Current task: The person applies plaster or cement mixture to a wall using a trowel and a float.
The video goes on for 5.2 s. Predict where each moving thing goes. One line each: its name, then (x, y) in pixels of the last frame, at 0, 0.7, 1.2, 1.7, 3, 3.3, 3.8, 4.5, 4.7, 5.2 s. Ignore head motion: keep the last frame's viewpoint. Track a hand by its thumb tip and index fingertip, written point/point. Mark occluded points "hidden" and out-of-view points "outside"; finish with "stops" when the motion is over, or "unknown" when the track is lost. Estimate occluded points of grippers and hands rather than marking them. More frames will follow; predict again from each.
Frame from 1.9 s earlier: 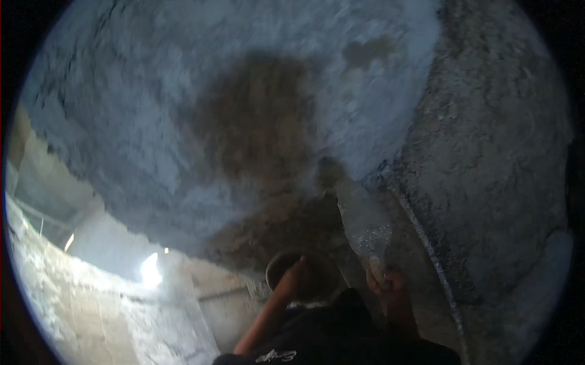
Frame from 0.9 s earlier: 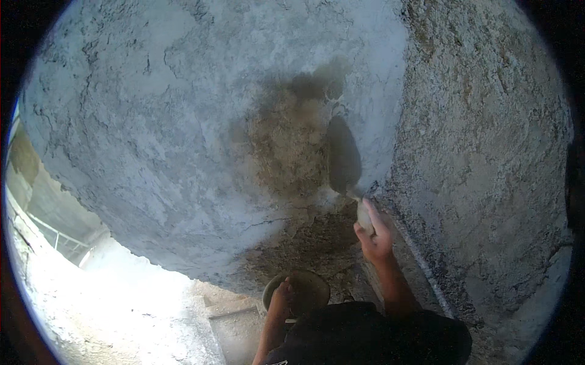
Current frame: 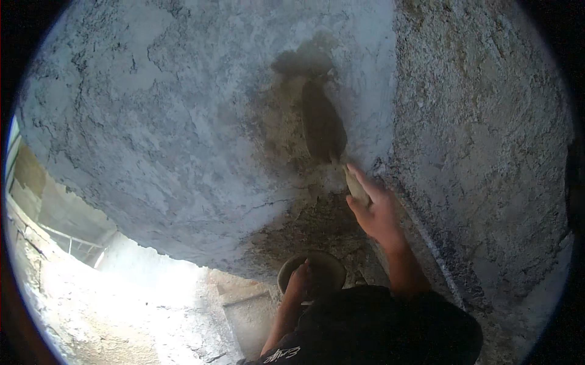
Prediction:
pointed metal trowel with wooden handle: (327, 141) (346, 106) (346, 107) (336, 110) (352, 117) (352, 167) (364, 239) (321, 303) (314, 307) (366, 292)
small round mortar bucket: (312, 277) (322, 274) (335, 272) (331, 277) (329, 278) (327, 282) (317, 283) (303, 292) (299, 296) (295, 286)
left hand: (308, 263)/(307, 272) (315, 263)/(322, 269) (330, 259)/(334, 263) (328, 263)/(333, 268) (324, 265)/(329, 272) (325, 269)/(327, 278) (326, 285)/(328, 289) (338, 310)/(334, 312) (338, 313)/(335, 312) (299, 290)/(302, 286)
right hand: (355, 192)/(357, 162) (372, 170)/(370, 136) (378, 173)/(372, 140) (364, 171)/(360, 139) (375, 177)/(374, 146) (377, 209)/(380, 182) (393, 261)/(397, 244) (339, 312)/(342, 301) (337, 313)/(337, 306) (391, 306)/(391, 297)

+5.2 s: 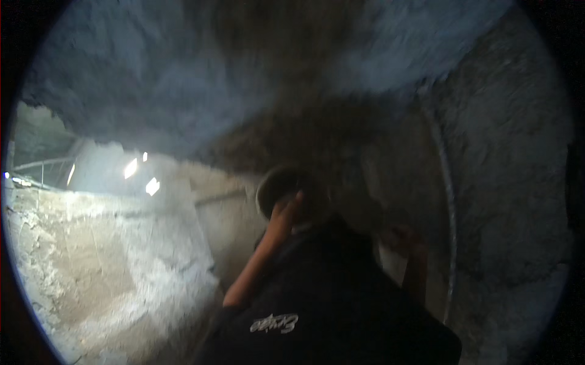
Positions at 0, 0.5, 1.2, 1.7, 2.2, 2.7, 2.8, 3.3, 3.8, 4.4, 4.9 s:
pointed metal trowel with wooden handle: (364, 215) (453, 67) (421, 58) (406, 41) (408, 31) (434, 56) (429, 49) (402, 47) (416, 49) (408, 22) (419, 19)
small round mortar bucket: (293, 197) (305, 192) (316, 184) (309, 190) (307, 195) (305, 197) (305, 195) (300, 197) (307, 200) (308, 203) (312, 202)
left hand: (299, 203)/(301, 198) (295, 180)/(299, 199) (310, 168)/(312, 186) (304, 176)/(308, 189) (301, 180)/(304, 196) (304, 181)/(303, 200) (303, 181)/(304, 200) (297, 184)/(303, 197) (308, 184)/(307, 201) (314, 188)/(318, 196) (319, 187)/(322, 195)
right hand: (389, 239)/(387, 228) (458, 129)/(445, 95) (430, 104)/(438, 86) (428, 96)/(431, 70) (428, 90)/(428, 66) (455, 111)/(423, 86) (446, 105)/(429, 76) (409, 103)/(413, 81) (424, 102)/(428, 81) (416, 81)/(417, 55) (425, 76)/(428, 53)

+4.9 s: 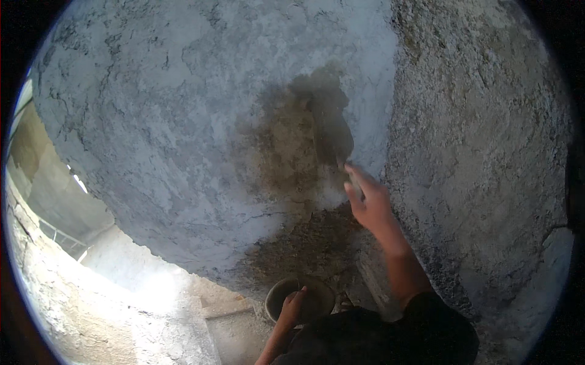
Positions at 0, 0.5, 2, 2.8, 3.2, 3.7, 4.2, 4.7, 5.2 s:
pointed metal trowel with wooden handle: (335, 144) (352, 144) (335, 153) (345, 146) (360, 129) (341, 145) (323, 185) (323, 198) (286, 229)
small round mortar bucket: (300, 301) (300, 300) (300, 298) (305, 294) (305, 291) (306, 287) (318, 282) (315, 291) (297, 298)
left hand: (303, 289)/(309, 296) (303, 289)/(309, 295) (309, 293)/(307, 288) (316, 290)/(314, 286) (312, 295)/(311, 280) (311, 283)/(314, 274) (326, 272)/(325, 274) (326, 284)/(324, 285) (308, 290)/(310, 293)
right hand: (348, 186)/(349, 166) (363, 186)/(365, 167) (353, 190)/(351, 174) (356, 183)/(356, 169) (363, 171)/(362, 157) (356, 182)/(354, 166) (349, 215)/(348, 199) (368, 225)/(362, 209) (342, 219)/(325, 191)

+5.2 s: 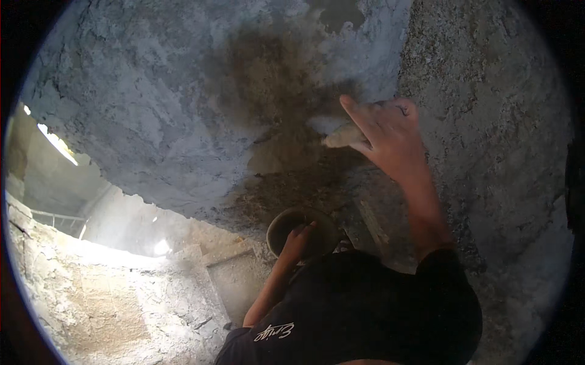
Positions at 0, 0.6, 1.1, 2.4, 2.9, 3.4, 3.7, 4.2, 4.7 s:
pointed metal trowel with wooden handle: (297, 149) (308, 149) (342, 185) (380, 79) (331, 72) (354, 50) (346, 72) (323, 90) (308, 107)
small round mortar bucket: (303, 235) (295, 242) (310, 232) (316, 226) (311, 224) (321, 222) (318, 223) (315, 227) (315, 227)
left hand: (314, 224)/(315, 228) (303, 232)/(305, 237) (315, 222)/(317, 226) (322, 214)/(322, 217) (317, 216)/(316, 214) (330, 218)/(328, 212) (328, 215)/(330, 210) (328, 221)/(326, 212) (328, 224)/(333, 215)
right hand: (357, 140)/(345, 101) (369, 139)/(363, 119) (371, 133)/(386, 142) (367, 129)/(367, 126) (348, 120)/(358, 106) (368, 102)/(378, 87) (371, 124)/(372, 108) (359, 134)/(359, 114) (355, 140)/(352, 125)

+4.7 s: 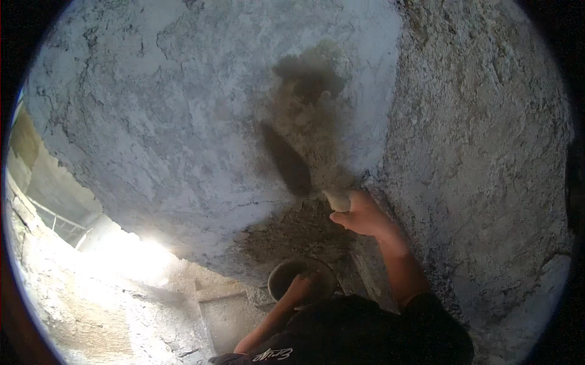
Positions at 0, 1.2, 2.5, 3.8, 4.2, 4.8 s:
pointed metal trowel with wooden handle: (294, 173) (302, 127) (344, 114) hidden (300, 308) (285, 319)
small round mortar bucket: (302, 282) (305, 285) (286, 300) (262, 284) (274, 298) (269, 301)
left hand: (314, 281)/(321, 272) (321, 282)/(321, 276) (302, 303)/(307, 299) (296, 315)/(293, 304) (290, 341)/(294, 325) (294, 347)/(304, 326)
right hand: (338, 209)/(338, 193) (332, 186)/(330, 159) (350, 168)/(357, 165) (374, 315)/(382, 300) (317, 328)/(326, 317) (297, 325)/(299, 322)

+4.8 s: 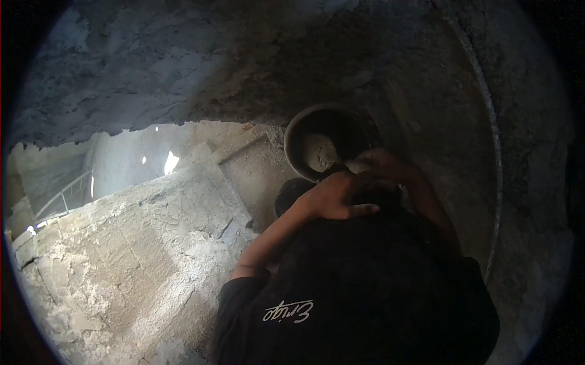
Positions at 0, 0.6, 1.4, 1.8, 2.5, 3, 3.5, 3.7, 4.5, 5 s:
pointed metal trowel with wooden handle: (340, 164) (355, 142) (455, 20) outside outside outside outside hidden hidden hidden
small round mortar bucket: (326, 144) (334, 129) (325, 119) (340, 113) (341, 118) (336, 122) (342, 118) (345, 118) stops
left hand: (376, 212)/(382, 177) (366, 184)/(356, 165) (328, 117)/(327, 122) (348, 118)/(344, 120) (349, 117)/(344, 118) (346, 119)/(341, 119) (356, 117)/(350, 120) (357, 117)/(351, 119) (365, 118)/(357, 120) (368, 115)/(358, 117)
right hand: (359, 173)/(357, 166) (396, 168)/(391, 157) (481, 87)/(448, 58) (480, 56)/(448, 25) (440, 8)/outside outside (440, 3)/outside outside unknown

